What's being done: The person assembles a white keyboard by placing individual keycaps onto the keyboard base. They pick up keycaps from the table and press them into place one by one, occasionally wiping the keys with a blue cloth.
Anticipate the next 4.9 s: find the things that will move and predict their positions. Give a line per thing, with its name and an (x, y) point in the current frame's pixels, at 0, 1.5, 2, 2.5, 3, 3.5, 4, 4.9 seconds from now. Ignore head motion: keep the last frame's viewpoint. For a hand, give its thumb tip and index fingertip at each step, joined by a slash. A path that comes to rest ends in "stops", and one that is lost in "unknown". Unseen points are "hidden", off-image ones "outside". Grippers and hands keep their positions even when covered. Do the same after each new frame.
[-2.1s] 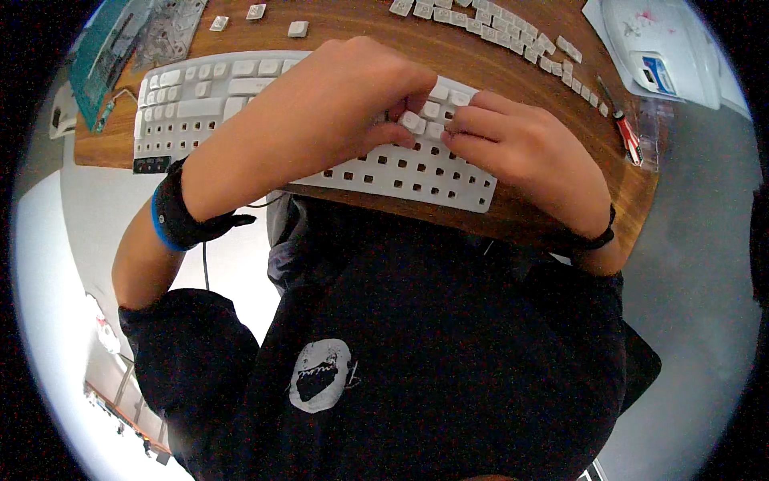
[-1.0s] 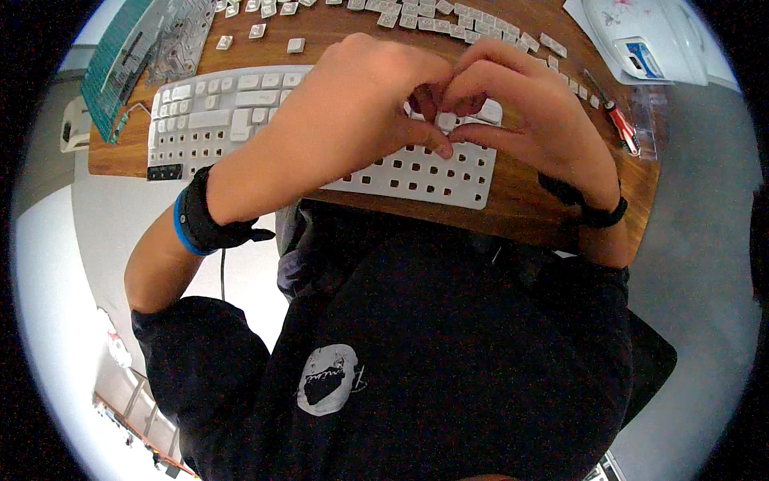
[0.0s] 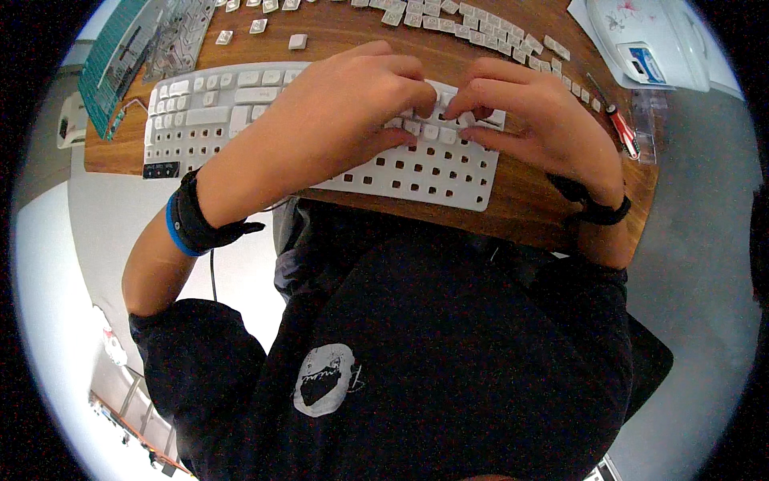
small white keycap: (466, 119) (466, 141) (463, 141) (463, 138) (460, 130) (464, 126) (467, 139) (464, 137)
left hand: (404, 134)/(416, 107) (400, 129)/(414, 106) (398, 129)/(413, 108) (374, 129)/(416, 100) (378, 142)/(406, 107) (390, 137)/(431, 98) (389, 136)/(413, 98) (385, 136)/(413, 92)
right hand: (474, 137)/(457, 114) (480, 155)/(471, 128) (480, 142)/(476, 136) (482, 142)/(480, 134) (450, 144)/(457, 117) (459, 133)/(472, 110) (452, 147)/(458, 123) (477, 143)/(473, 129)

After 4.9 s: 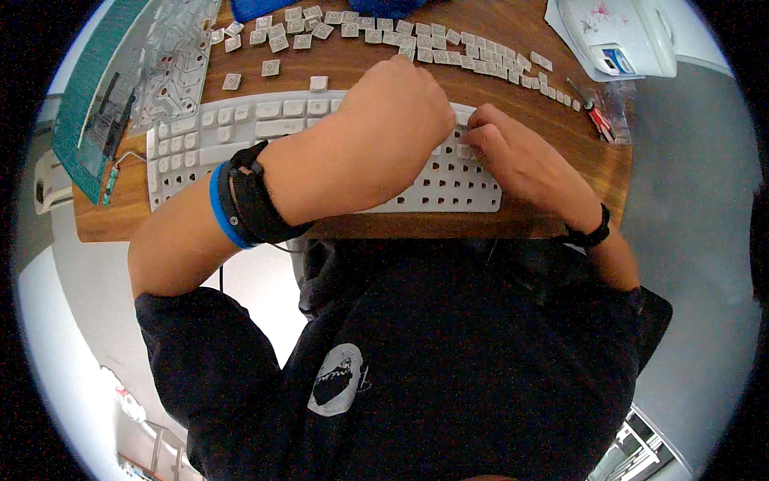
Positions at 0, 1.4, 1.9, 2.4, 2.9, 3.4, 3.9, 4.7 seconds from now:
small white keycap: (464, 150) (461, 161) (461, 163) (458, 166) (491, 166) stops
left hand: (390, 158)/(411, 114) (400, 173)/(422, 124) (416, 147)/(422, 134) (393, 169)/(408, 123) (399, 173)/(408, 131) (395, 171)/(407, 127) (389, 169)/(402, 126) (384, 169)/(404, 120)
right hand: (475, 153)/(470, 141) (466, 179)/(467, 155) (462, 175)/(472, 156) (462, 171)/(461, 166) (554, 71)/(555, 58) (545, 69)/(541, 56) (548, 68)/(542, 51) (535, 56)/(534, 46)

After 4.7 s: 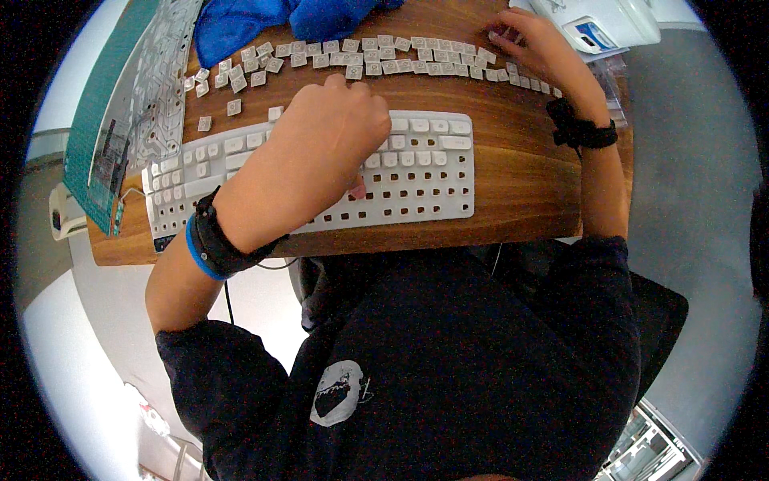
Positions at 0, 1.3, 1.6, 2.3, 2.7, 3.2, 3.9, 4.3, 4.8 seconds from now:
small white keycap: (511, 36) (485, 50) (446, 125) (457, 123) (465, 121) (479, 114) (486, 126) (455, 132) (422, 145)
left hand: (347, 173)/(357, 124) (362, 162)/(363, 116) (416, 126)/(421, 90) (406, 142)/(432, 102) (402, 150)/(437, 113) (401, 146)/(425, 120) (384, 148)/(401, 131) (391, 154)/(411, 104) (382, 166)/(398, 105)
right hand: (496, 37)/(495, 28) (489, 55)/(477, 36) (442, 140)/(431, 120) (458, 136)/(456, 118) (468, 132)/(460, 113) (484, 124)/(475, 111) (495, 136)/(482, 116) (463, 149)/(443, 127) (429, 150)/(407, 139)

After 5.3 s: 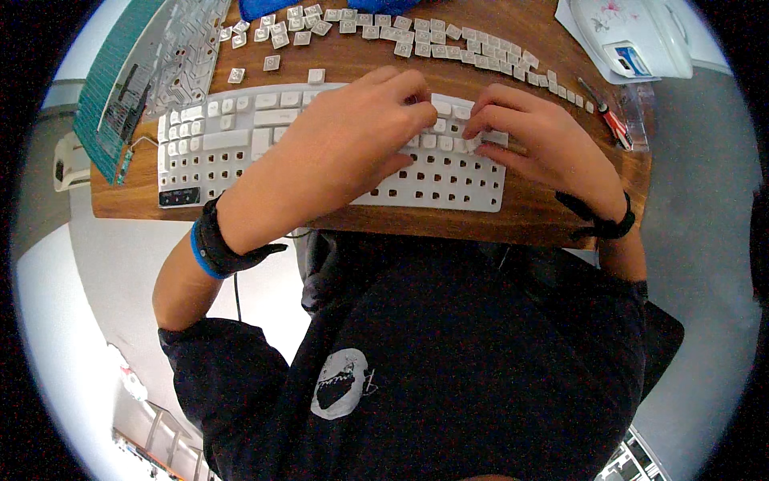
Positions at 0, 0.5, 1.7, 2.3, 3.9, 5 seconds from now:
small white keycap: (472, 143) (467, 159) (458, 156) stops
wide white keycap: hidden hidden (528, 114) (528, 114) (490, 111) (504, 141)
right hand: (483, 151)/(475, 131) (484, 169)/(481, 151) (475, 159)/(470, 153) (513, 105)/(512, 88) (492, 131)/(485, 112) (502, 160)/(492, 126)

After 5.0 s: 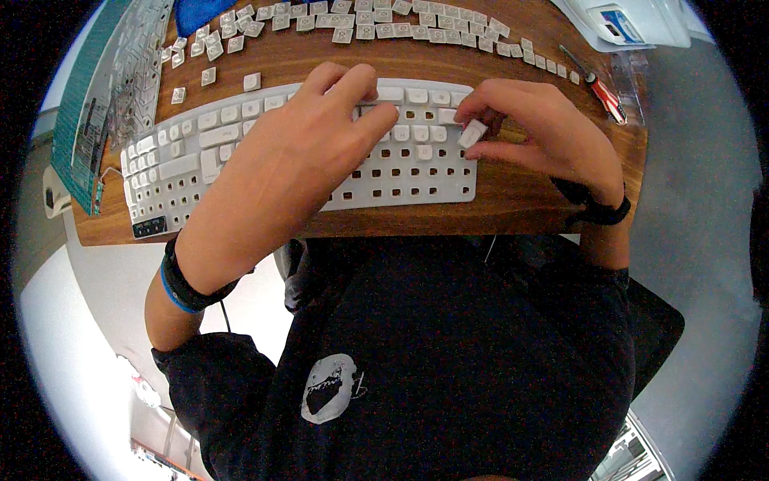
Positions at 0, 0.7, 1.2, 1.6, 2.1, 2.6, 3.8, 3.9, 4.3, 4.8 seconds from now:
wide white keycap: (472, 133) (491, 124) (497, 101) (478, 108) (473, 121) (467, 137) (453, 127) (444, 128) (412, 132) (367, 128)
left hand: (349, 153)/(377, 117) (349, 154)/(372, 119) (349, 155)/(370, 116) (348, 155)/(368, 117) (349, 152)/(368, 115) (348, 151)/(364, 115) (227, 167)/(245, 124) (235, 167)/(254, 123) (211, 181)/(215, 130) (194, 201)/(176, 146)
right hand: (476, 150)/(461, 113) (505, 134)/(508, 118) (498, 115)/(488, 92) (487, 120)/(479, 97) (483, 136)/(473, 111) (484, 151)/(462, 125) (474, 142)/(457, 112) (465, 143)/(446, 112) (422, 149)/(391, 115) (384, 126)/(340, 111)

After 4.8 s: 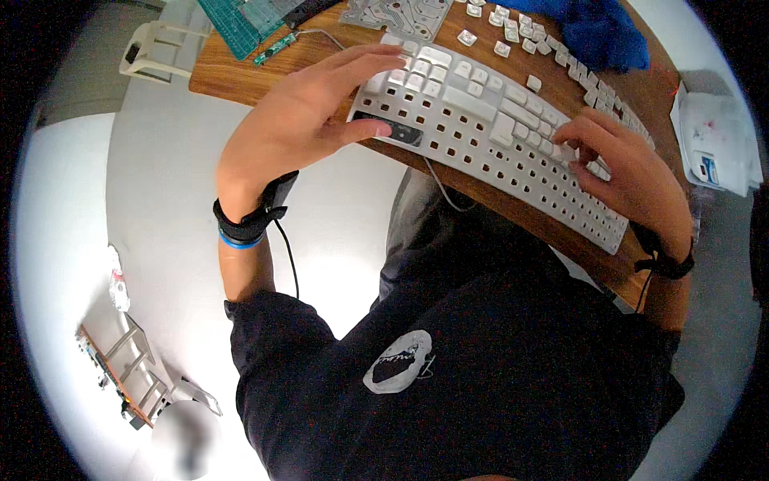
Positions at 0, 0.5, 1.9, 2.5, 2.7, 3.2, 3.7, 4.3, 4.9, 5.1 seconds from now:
wide white keycap: (597, 170) (609, 157) (660, 147) hidden hidden hidden hidden hidden hidden hidden
small white keycap: hidden hidden outside outside outside (365, 2) (368, 75) (373, 80) (374, 82) (381, 73)
small white keycap: hidden hidden outside outside outside outside (529, 59) (497, 77) (467, 79) (470, 84)
left hand: (376, 127)/(403, 62) (368, 123)/(385, 60) outside outside outside (346, 14)/outside (344, 88)/(371, 61) (358, 93)/(375, 70) (356, 102)/(379, 64) (360, 101)/(382, 71)
right hand: (581, 171)/(565, 141) (590, 152)/(579, 121) (648, 139)/(646, 120) outside outside outside (529, 68)/(526, 52) (503, 93)/(495, 77) (480, 93)/(472, 76) (486, 94)/(473, 77)

